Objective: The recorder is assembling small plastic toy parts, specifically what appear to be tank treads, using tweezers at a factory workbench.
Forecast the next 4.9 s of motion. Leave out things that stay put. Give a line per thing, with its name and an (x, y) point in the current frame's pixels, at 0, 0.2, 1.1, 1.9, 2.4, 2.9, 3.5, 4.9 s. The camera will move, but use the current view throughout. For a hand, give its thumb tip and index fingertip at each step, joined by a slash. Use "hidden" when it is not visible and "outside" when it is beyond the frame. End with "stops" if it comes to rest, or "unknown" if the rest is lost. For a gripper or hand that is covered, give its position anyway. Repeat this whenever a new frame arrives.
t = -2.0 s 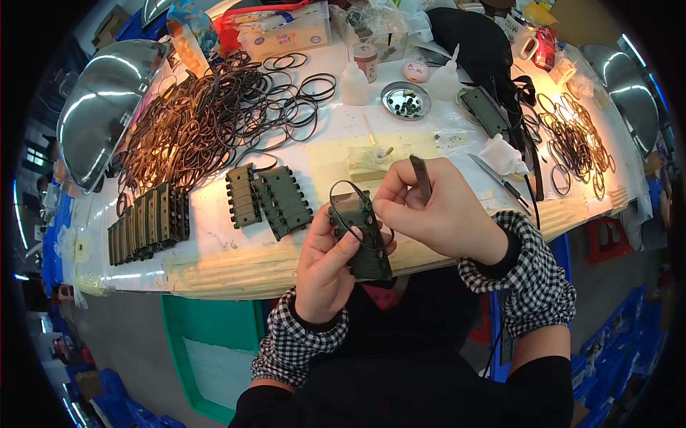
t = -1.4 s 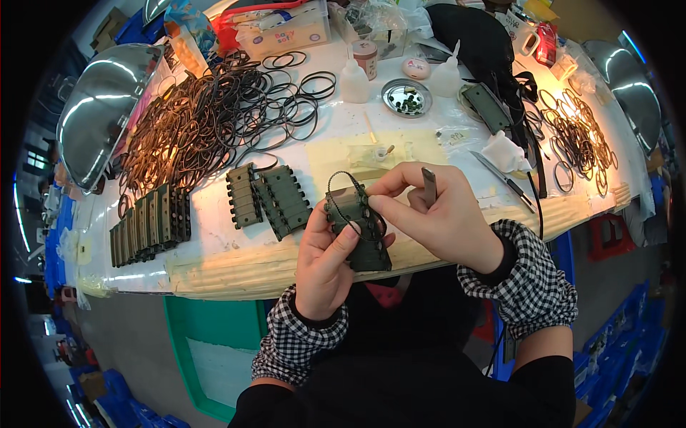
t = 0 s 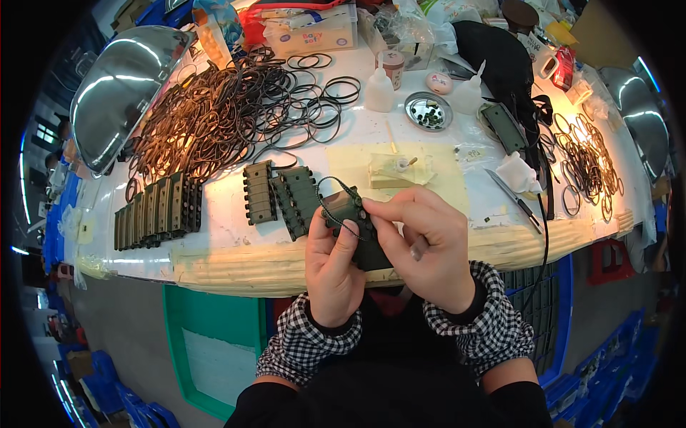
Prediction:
green toy tank chassis: (357, 229) (357, 227) (358, 230) (356, 234) (348, 228) (349, 231) (338, 229) (335, 236)
black rubber tread loop: (342, 208) (345, 207) (349, 210) (344, 215) (331, 215) (335, 218) (364, 226) (357, 239)
metal tweezers: (416, 246) (402, 268) (411, 271) (417, 259) (426, 269) (402, 290) (446, 268) (402, 289)
left hand: (343, 224)/(347, 195) (346, 223)/(352, 194) (346, 226)/(353, 198) (342, 219)/(353, 201) (328, 222)/(334, 197) (335, 227)/(337, 203) (358, 229)/(351, 200) (344, 240)/(354, 221)
right hand: (381, 227)/(371, 202) (386, 226)/(373, 205) (385, 225)/(376, 207) (384, 236)/(371, 210) (379, 237)/(373, 208) (384, 238)/(366, 213) (383, 238)/(387, 230) (357, 266)/(371, 268)

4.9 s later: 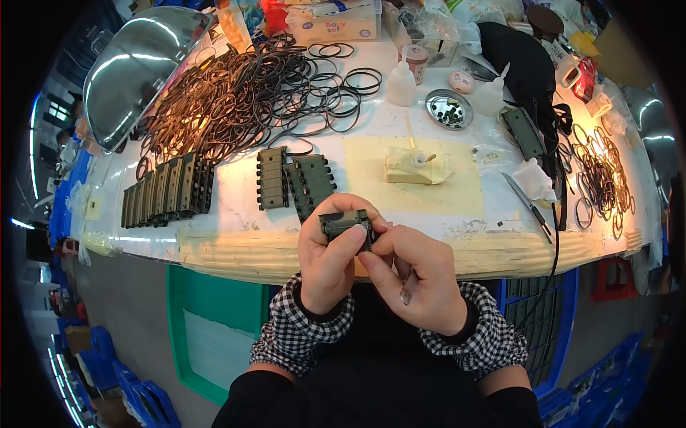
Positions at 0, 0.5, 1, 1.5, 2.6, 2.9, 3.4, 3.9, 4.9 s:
green toy tank chassis: (346, 227) (346, 227) (353, 240) (344, 231) (346, 233) (343, 236) (339, 228) (338, 227) (346, 225)
black rubber tread loop: (369, 232) (364, 237) (353, 244) (348, 231) (350, 233) (346, 234) (349, 223) (346, 222) (352, 216)
metal tweezers: (409, 287) (403, 295) (414, 318) (420, 314) (430, 324) (442, 311) (398, 309) (405, 297) (402, 299)
left hand: (355, 232)/(367, 213) (351, 232)/(364, 216) (312, 212)/(336, 205) (306, 207)/(332, 198) (304, 200)/(322, 187) (300, 201)/(319, 188) (300, 210)/(323, 193) (296, 201)/(318, 190) (302, 187)/(319, 178)
right hand: (366, 260)/(380, 263) (360, 265)/(377, 265) (377, 292)/(388, 275) (388, 272)/(385, 261) (389, 282)/(385, 273) (382, 281)/(387, 262) (379, 254)/(389, 250) (372, 260)/(386, 251) (389, 247)/(395, 227)

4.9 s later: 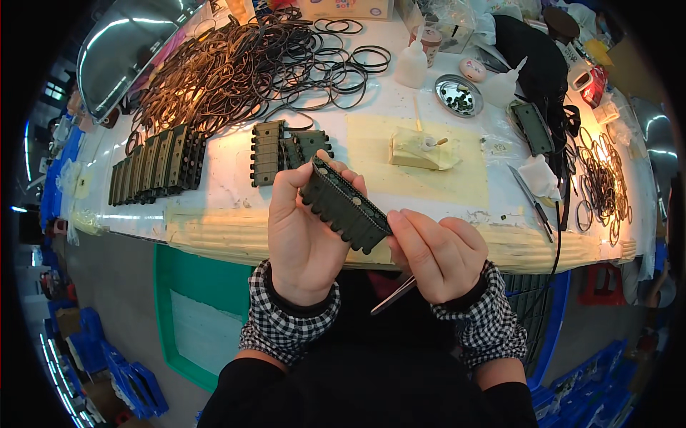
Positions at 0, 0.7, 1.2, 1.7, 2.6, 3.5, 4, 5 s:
green toy tank chassis: (345, 208) (342, 205) (346, 212) (345, 209) (349, 216) (355, 215) (353, 214) (373, 247)
black rubber tread loop: (353, 198) (349, 193) (348, 209) (354, 209) (360, 217) (376, 217) (376, 210) (378, 248)
metal tweezers: (403, 290) (415, 298) (461, 273) (443, 257) (437, 272) (439, 249) (444, 245) (452, 277)
left hand: (300, 164)/(319, 155) (300, 160)/(318, 150) (289, 178)/(307, 165) (302, 192)/(329, 178) (325, 209)/(343, 193) (361, 207)/(369, 189) (371, 215)/(375, 201) (343, 230)/(393, 171)
right hand: (391, 234)/(399, 212) (399, 237)/(393, 217) (393, 255)/(384, 230) (385, 258)/(391, 229) (387, 253)/(399, 226) (381, 231)/(390, 222) (383, 234)/(391, 225) (406, 274)/(418, 237)

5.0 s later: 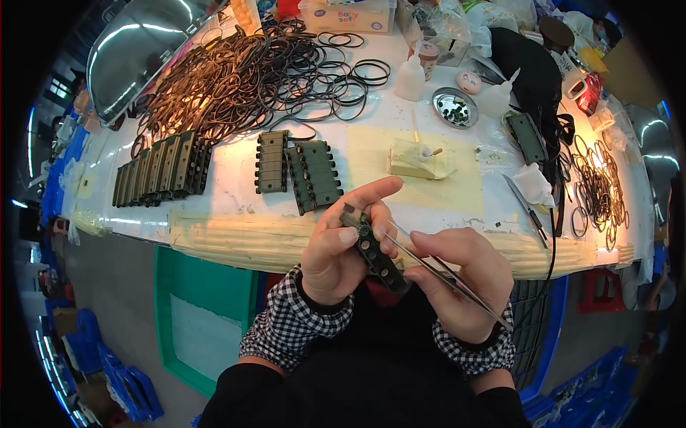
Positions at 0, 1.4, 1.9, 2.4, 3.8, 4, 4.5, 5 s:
green toy tank chassis: (373, 250) (372, 238) (370, 238) (368, 236) (359, 216) (371, 229) (387, 253) (388, 254)
black rubber tread loop: (377, 251) (379, 242) (376, 240) (373, 238) (380, 213) (383, 234) (391, 254) (392, 255)
metal tweezers: (448, 278) (436, 265) (434, 266) (428, 275) (468, 181) (511, 199) (468, 211) (467, 211)
thin glue applicator needle: (434, 153) (434, 153) (434, 153) (434, 153) (433, 150) (453, 154) (414, 200) (412, 201)
left hand: (344, 233)/(393, 179) (349, 231)/(379, 167) (340, 230)/(377, 166) (339, 226)/(377, 166) (377, 226)/(361, 156) (369, 215)/(384, 165) (368, 216)/(420, 190) (369, 215)/(419, 191)
right hand: (404, 276)/(415, 239) (393, 257)/(399, 235) (392, 259)/(398, 237) (387, 263)/(396, 241) (444, 154)/(450, 145) (468, 163)/(473, 157) (436, 186)/(432, 190) unknown

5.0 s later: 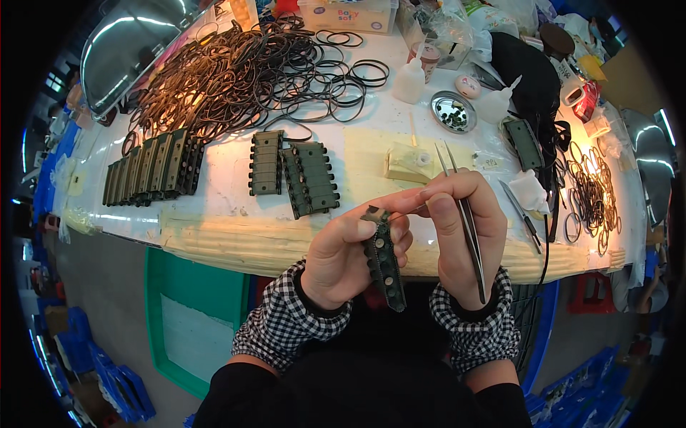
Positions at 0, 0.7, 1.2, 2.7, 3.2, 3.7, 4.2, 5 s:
green toy tank chassis: (384, 260) (382, 261) (380, 243) (376, 231) (373, 232) (357, 224) (368, 242) (370, 250)
black rubber tread loop: (388, 261) (386, 262) (384, 245) (398, 229) (395, 230) (381, 221) (371, 243) (376, 252)
metal tweezers: (466, 219) (466, 219) (468, 186) (469, 217) (461, 220) (487, 190) (450, 183) (469, 202)
thin glue applicator needle: (412, 210) (411, 211) (431, 156) (420, 218) (413, 219) (441, 158) (425, 154) (429, 158)
left hand: (366, 222)/(416, 196) (363, 222)/(418, 194) (356, 205)/(412, 179) (388, 245)/(386, 156) (385, 246)/(381, 156) (374, 237)/(367, 159) (346, 212)/(391, 173) (352, 225)/(394, 176)

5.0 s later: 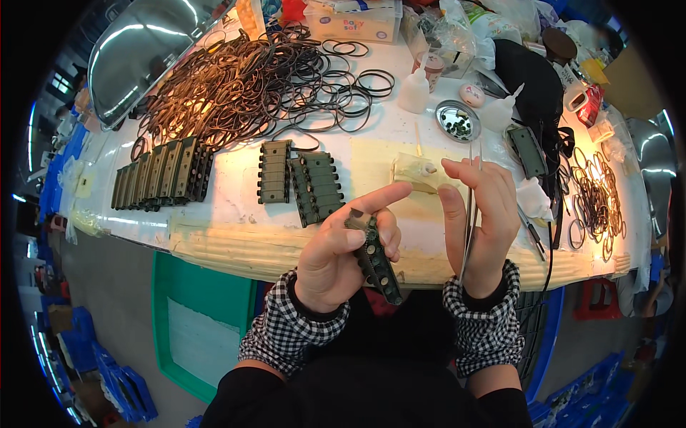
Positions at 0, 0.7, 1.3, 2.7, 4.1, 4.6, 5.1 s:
green toy tank chassis: (375, 258) (321, 228) (254, 209) (322, 274) (309, 269) (324, 258) (338, 253)
black rubber tread loop: (381, 260) (343, 231) (257, 209) (326, 275) (310, 273) (326, 259) (343, 253)
metal tweezers: (472, 212) (423, 262) hidden (460, 228) (434, 264) (534, 222) (519, 240)
black rubber tread loop: hidden hidden hidden (378, 226) (345, 226) (434, 122) (443, 194)
left hand: (357, 234)/(399, 186) (338, 231)/(324, 165) (213, 205)/(245, 140) (276, 252)/(341, 198) (255, 251)/(313, 186) (284, 232)/(329, 186) (306, 227)/(346, 193)
right hand: (437, 188)/(453, 167) (391, 297)/(405, 217) (257, 99)/(250, 86) (399, 224)/(399, 211) (386, 251)/(364, 242) (447, 173)/(447, 156) (465, 206)/(464, 187)

